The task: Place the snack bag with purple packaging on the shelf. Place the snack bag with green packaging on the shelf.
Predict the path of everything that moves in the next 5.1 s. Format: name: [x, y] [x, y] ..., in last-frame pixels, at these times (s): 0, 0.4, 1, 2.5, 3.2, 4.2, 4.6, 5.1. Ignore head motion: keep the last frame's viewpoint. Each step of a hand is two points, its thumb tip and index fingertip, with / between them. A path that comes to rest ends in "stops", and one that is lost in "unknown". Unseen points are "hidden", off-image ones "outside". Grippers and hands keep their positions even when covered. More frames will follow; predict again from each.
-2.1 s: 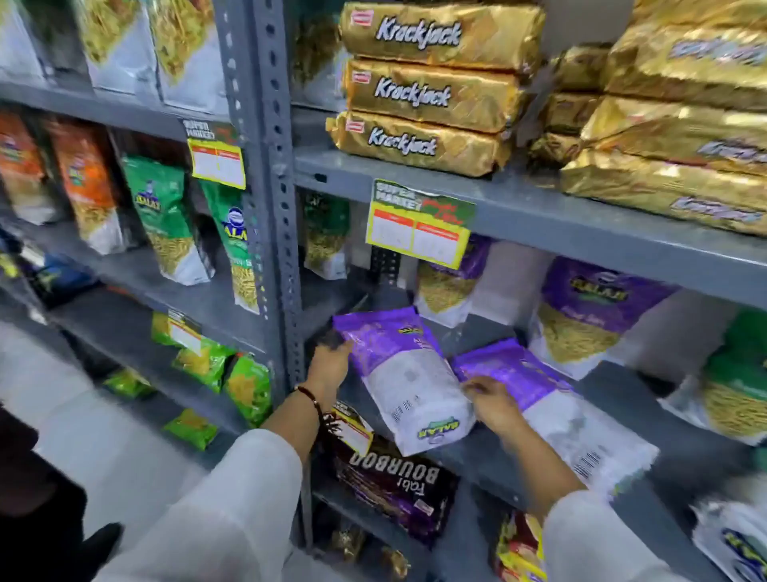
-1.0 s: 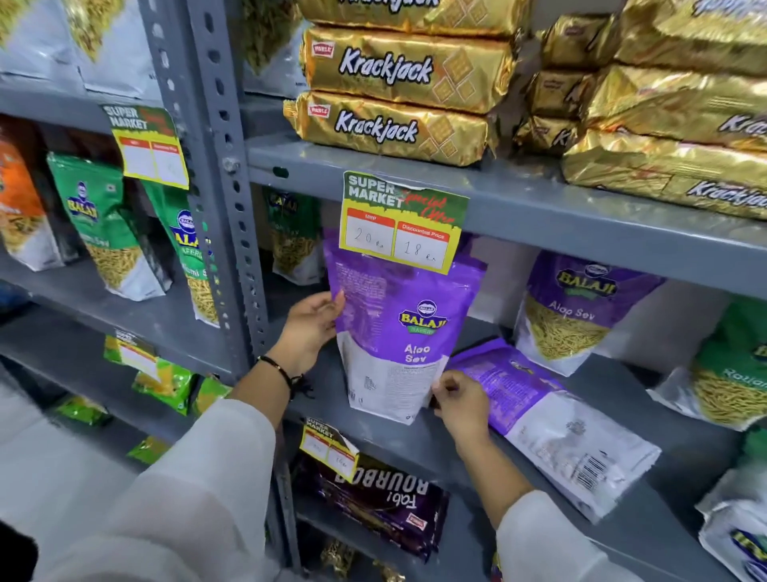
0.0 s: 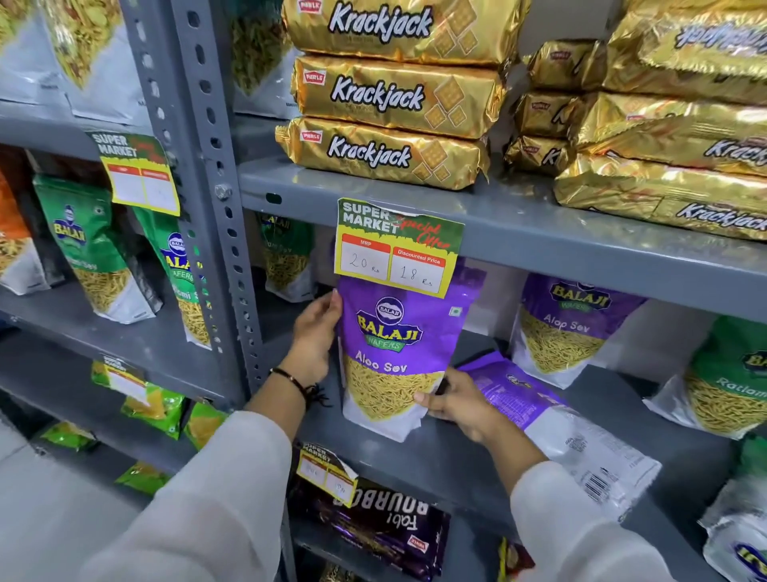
purple Aloo Sev snack bag: [395, 350] [386, 352] [372, 355] stops
purple Aloo Sev snack bag: [561, 432] [561, 432] [542, 441] [593, 394] [554, 390] [500, 376] stops
green Ratlami Sev snack bag: [738, 522] [738, 522] [738, 522] [738, 522] [738, 522] [682, 518] [749, 483] [719, 445]
left hand: [338, 298]/[346, 298] [331, 305]/[327, 308] [485, 409]/[491, 419] [692, 461]/[686, 445] [549, 344]/[532, 343] [758, 514]/outside [766, 503]/outside [728, 494]/[725, 478]
right hand: [414, 398]/[417, 377] [451, 392]/[453, 368] [595, 423]/[599, 446] [615, 506]/[621, 440] [632, 443]/[626, 434] outside outside outside

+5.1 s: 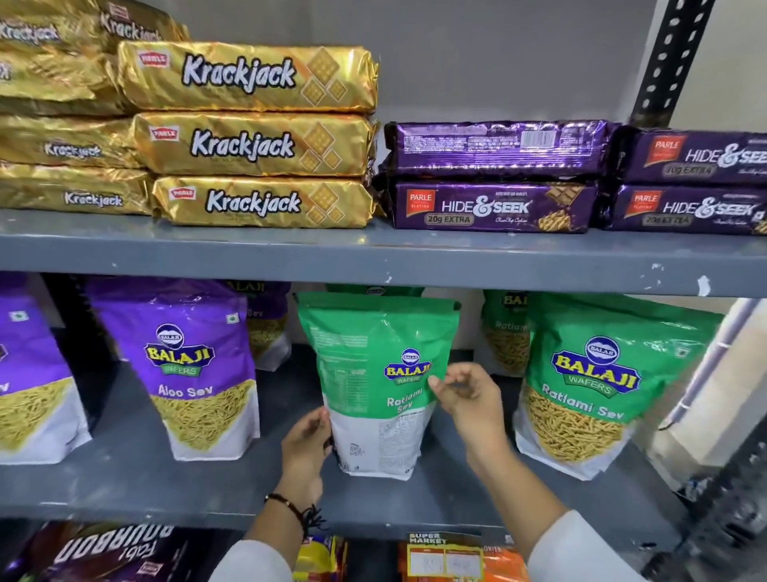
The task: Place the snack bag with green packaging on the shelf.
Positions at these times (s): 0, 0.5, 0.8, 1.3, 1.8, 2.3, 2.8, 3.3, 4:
green Ratlami Sev snack bag: [378, 384] [376, 385] [398, 381] [379, 382] [370, 378] stops
green Ratlami Sev snack bag: [602, 384] [602, 384] [602, 384] [602, 384] [602, 384] [602, 384] [522, 384] [525, 380] [539, 381]
left hand: [330, 420]/[333, 408] [367, 451]/[366, 442] [405, 449]/[404, 431] [332, 403]/[334, 398] [372, 416]/[378, 395] [502, 420]/[497, 378] [531, 465]/[531, 405] [534, 471]/[531, 406] [538, 468]/[526, 407]
right hand: [427, 382]/[438, 377] [381, 419]/[398, 367] [398, 405]/[406, 369] [409, 372]/[408, 362] [496, 400]/[495, 392] [636, 462]/[647, 439] [621, 465]/[619, 424] [619, 460]/[616, 422] [612, 459]/[611, 425]

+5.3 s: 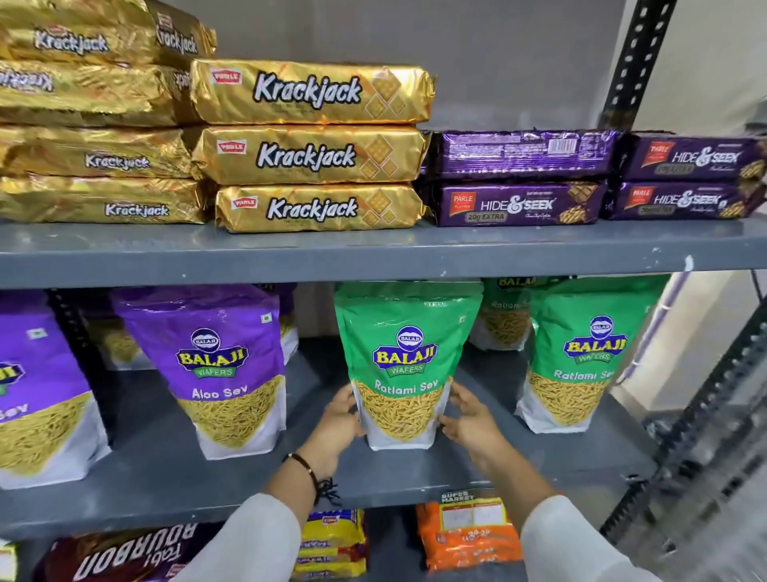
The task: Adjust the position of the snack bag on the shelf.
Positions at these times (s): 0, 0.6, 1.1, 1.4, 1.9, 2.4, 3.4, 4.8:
purple Aloo Sev snack bag: [38, 396] [38, 396] [38, 396] [38, 396] [38, 396] [38, 396] [38, 396] [53, 390]
green Ratlami Sev snack bag: [404, 364] [410, 363] [421, 363] stops
left hand: [365, 421]/[372, 386] [368, 433]/[382, 393] [314, 427]/[323, 385] [195, 431]/[203, 410] [183, 441]/[202, 386] [179, 449]/[198, 393] [38, 467]/[34, 448] outside/[1, 417]
right hand: [440, 421]/[439, 384] [448, 419]/[443, 380] [433, 414]/[427, 400] [331, 430]/[326, 408] [271, 428]/[278, 390] [263, 441]/[269, 402] [181, 454]/[161, 443] [84, 459]/[113, 414]

